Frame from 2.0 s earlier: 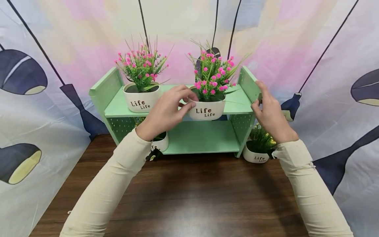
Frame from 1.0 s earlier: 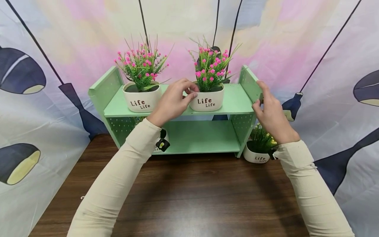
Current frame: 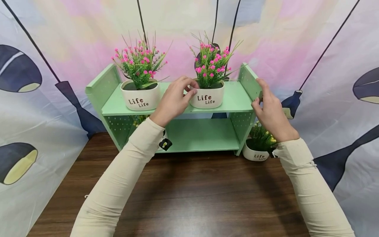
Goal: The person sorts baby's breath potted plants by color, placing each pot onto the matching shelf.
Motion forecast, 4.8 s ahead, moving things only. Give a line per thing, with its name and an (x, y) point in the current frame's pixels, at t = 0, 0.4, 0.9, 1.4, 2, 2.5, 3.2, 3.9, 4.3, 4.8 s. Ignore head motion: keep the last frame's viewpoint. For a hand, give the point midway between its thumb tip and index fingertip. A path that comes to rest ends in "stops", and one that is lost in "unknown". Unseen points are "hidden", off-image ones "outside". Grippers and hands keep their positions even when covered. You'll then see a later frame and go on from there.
left hand: (193, 90) (192, 88) (177, 96) (115, 95) (91, 87) stops
right hand: (253, 88) (253, 88) (253, 88) (253, 88) (252, 88) (253, 88) (274, 116) (268, 151) (266, 156) (261, 154)

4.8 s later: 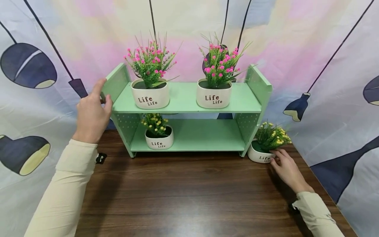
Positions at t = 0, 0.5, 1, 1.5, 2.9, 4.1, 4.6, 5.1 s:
white pot of yellow baby's breath: (265, 147) (265, 147) (266, 148) (266, 149) (245, 147) (216, 141) (214, 137) (211, 134)
right hand: (267, 155) (265, 156) (266, 159) (267, 161) (249, 162) (214, 153) (212, 148) (209, 144)

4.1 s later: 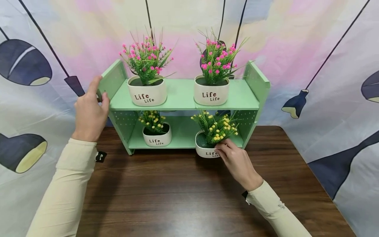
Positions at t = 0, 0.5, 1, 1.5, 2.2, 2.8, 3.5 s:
white pot of yellow baby's breath: (212, 139) (210, 134) (209, 132) stops
right hand: (212, 150) (209, 145) (207, 142) (206, 140) (206, 138) stops

